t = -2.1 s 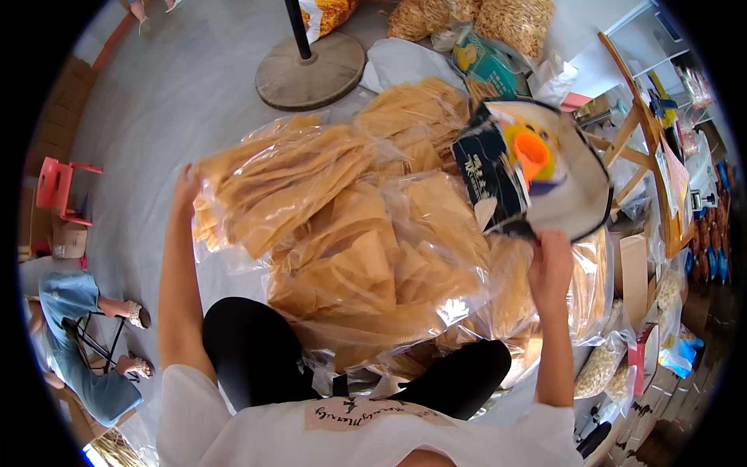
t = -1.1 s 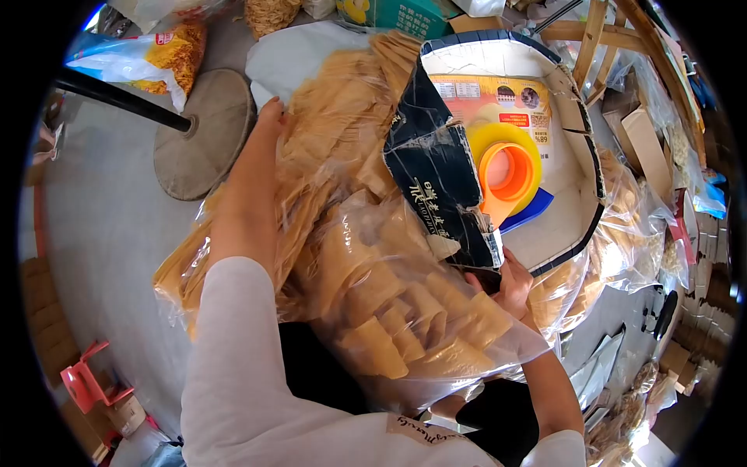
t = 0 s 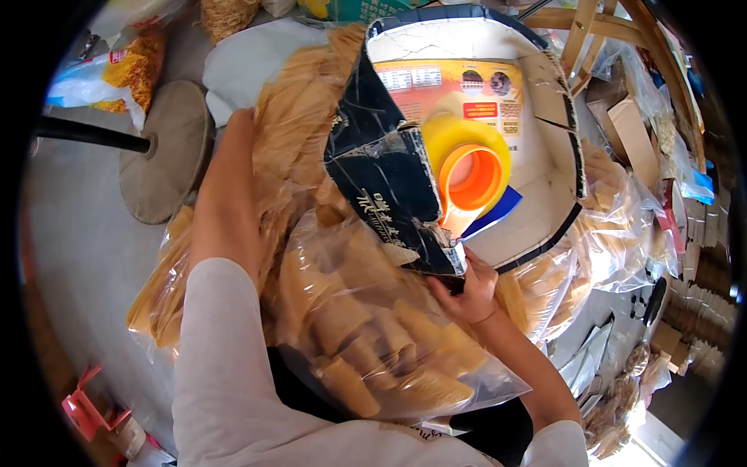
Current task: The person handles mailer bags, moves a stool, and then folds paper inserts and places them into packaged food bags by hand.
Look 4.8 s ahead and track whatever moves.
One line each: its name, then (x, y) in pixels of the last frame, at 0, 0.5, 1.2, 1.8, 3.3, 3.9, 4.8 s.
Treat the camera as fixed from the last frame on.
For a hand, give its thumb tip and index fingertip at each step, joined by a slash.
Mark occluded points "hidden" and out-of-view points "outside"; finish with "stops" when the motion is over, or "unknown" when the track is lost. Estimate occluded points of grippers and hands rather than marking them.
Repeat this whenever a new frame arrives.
worn dark cardboard box with white interior: (458, 146) (462, 143) (466, 151) (471, 165) stops
grey plastic mailer bag: (251, 61) (242, 64) (99, 171) (342, 406) (491, 370) (483, 428) (380, 353)
folded grey plastic mailer bags: hidden hidden hidden outside (151, 239) (348, 423) (291, 443)
left hand: (252, 101)/(257, 110) (224, 118)/(226, 118) (77, 182)/(77, 168) outside/(268, 448) (145, 230)/(139, 222) (372, 436)/(352, 404) (382, 435)/(391, 416)
right hand: (434, 277)/(452, 244) (429, 273)/(444, 245) (430, 281)/(451, 249) (460, 294)/(455, 273) (562, 436)/(586, 390) outside outside/(623, 455)

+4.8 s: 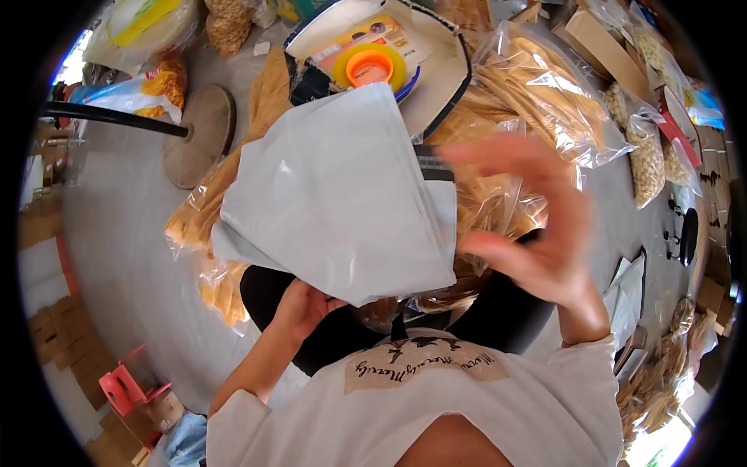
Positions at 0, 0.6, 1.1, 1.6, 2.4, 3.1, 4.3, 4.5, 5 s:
left hand: (321, 265)/(339, 260) (102, 395)/(87, 381) unknown

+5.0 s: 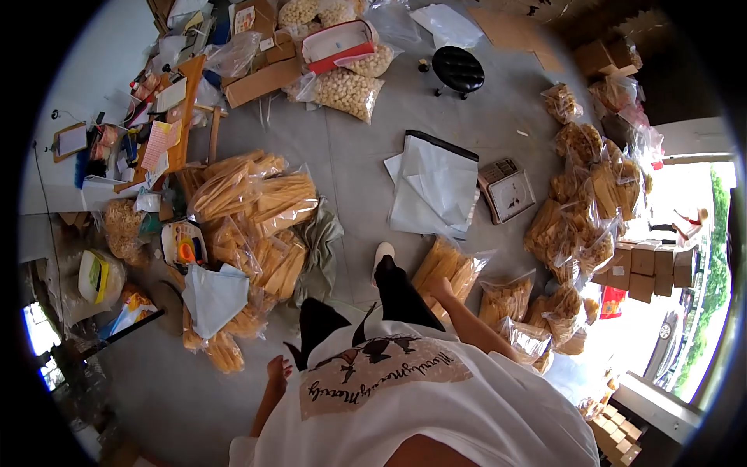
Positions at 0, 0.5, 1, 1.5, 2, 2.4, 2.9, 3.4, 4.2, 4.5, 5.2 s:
black padded rolling stool: (458, 70) (458, 70) (458, 70) (458, 70) (455, 70) (455, 66) (432, 70) (384, 90) (319, 127) (309, 152) (352, 278)
left hand: (280, 352)/(281, 350) (323, 254)/(321, 251) (378, 137)/(370, 135) (435, 147)/(410, 150) (428, 142)/(406, 144) (426, 141)/(405, 146) (447, 152)/(422, 161) (437, 186)/(427, 203) (391, 312)/(388, 313) (401, 326)/(399, 327) (294, 393)/(289, 397)
right hand: (424, 287)/(423, 281) (429, 196)/(425, 190) (462, 101)/(464, 103) (455, 80)/(459, 85) (465, 78)/(465, 86) (467, 74)/(468, 82) (441, 64)/(447, 53) (401, 73)/(379, 59) (326, 109)/(304, 99) (321, 135)/(298, 121) (376, 264)/(366, 239)

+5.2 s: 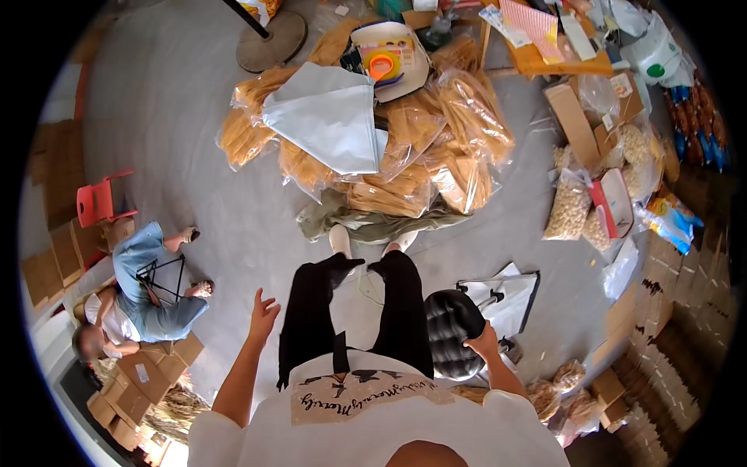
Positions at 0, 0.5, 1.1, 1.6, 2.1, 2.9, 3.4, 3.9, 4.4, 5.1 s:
worn dark cardboard box with white interior: (388, 61) (388, 61) (388, 61) (388, 61) (388, 61) (388, 61) (388, 61) (388, 61) (388, 66) (391, 145)
grey plastic mailer bag: (327, 117) (327, 117) (338, 122) (332, 172) (334, 242) (387, 260) (461, 285) (503, 268) (454, 227) (441, 232)
black padded rolling stool: (453, 334) (359, 304) (359, 277) (359, 277) hidden hidden hidden hidden hidden hidden
left hand: (277, 306)/(260, 291) (302, 232)/(293, 211) (335, 114)/(327, 82) (313, 150)/(320, 145) (286, 231)/(299, 227) (326, 189)/(320, 178) (426, 225)/(433, 208) (382, 161)/(377, 142) (376, 105)/(378, 97) (370, 198)/(370, 194)
right hand: (465, 343)/(483, 324) (387, 319)/(392, 311) (399, 279)/(403, 277) (420, 268)/(421, 267) (414, 256)/(434, 240) (426, 292)/(424, 284) (500, 326)/(501, 314) (536, 302)/(541, 293) (444, 211)/(448, 199) (405, 169)/(406, 157)

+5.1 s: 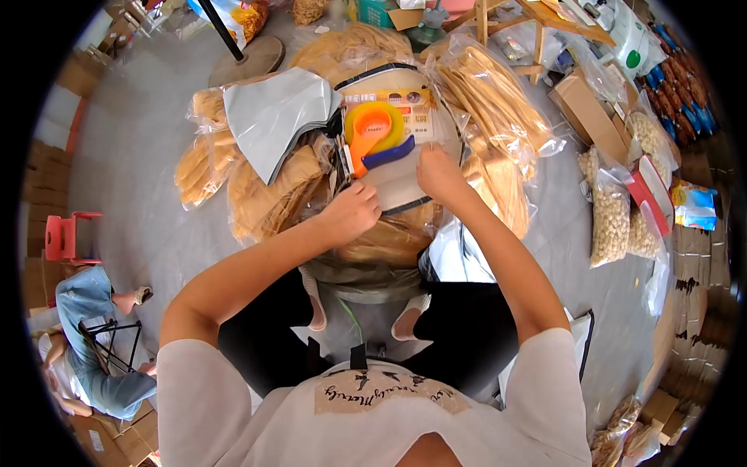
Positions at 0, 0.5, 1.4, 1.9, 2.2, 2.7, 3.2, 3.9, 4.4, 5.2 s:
worn dark cardboard box with white interior: (394, 140) (390, 213) (375, 280) stops
orange tape dispenser with yellow tape: (373, 131) (365, 223) (425, 289) (520, 273) (509, 293) hidden hidden hidden hidden hidden
yellow and white printed label: hidden hidden hidden (379, 267) (378, 266) (383, 270) (387, 271) (387, 280) (372, 338) (369, 344)
left hand: (367, 217)/(367, 211) (363, 298)/(364, 295) (386, 299)/(369, 290) (369, 273)/(344, 254) (352, 274)/(343, 274) (348, 268)/(352, 258) (341, 271)/(354, 256) (335, 262)/(333, 249) (390, 305)/(392, 302) (385, 310)/(392, 306)
right hand: (424, 160)/(422, 143) (383, 248)/(379, 212) (421, 315)/(425, 299) (524, 296)/(532, 280) (489, 315)/(498, 312) (511, 289)/(519, 286) (448, 279)/(467, 254) (423, 295)/(427, 292) (401, 311)/(399, 299) (394, 315)/(399, 314)

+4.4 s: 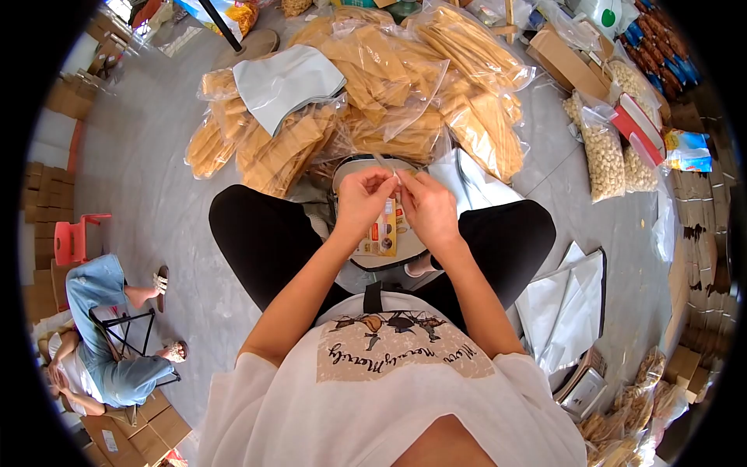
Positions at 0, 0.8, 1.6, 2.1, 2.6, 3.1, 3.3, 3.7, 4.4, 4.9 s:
yellow and white printed label: (383, 219) (380, 222) (383, 219) (380, 202) (315, 78) (307, 107) (338, 109) (371, 152) (341, 111) (402, 73)
white label backing paper: hidden hidden hidden hidden hidden hidden hidden hidden (327, 80) (355, 97)
clear bag of dried tofu sheets: (389, 72) (389, 72) (389, 72) (389, 72) (393, 73) (397, 91) (393, 93) (384, 70) stops
left hand: (396, 180)/(397, 181) (391, 183)/(398, 183) (394, 182)/(398, 184) (373, 165)/(377, 169) (285, 89)/(292, 90) (300, 89)/(305, 91) (327, 108)/(331, 112) (372, 156)/(374, 150) (339, 76)/(341, 71) (327, 106)/(327, 108)
right hand: (407, 188)/(403, 174) (399, 183)/(405, 183) (404, 182)/(405, 179) (405, 167)/(403, 143) (411, 110)/(413, 111) (424, 158)/(423, 161) (419, 158)/(437, 146) (393, 166)/(394, 146) (352, 79)/(354, 79) (415, 74)/(419, 78)

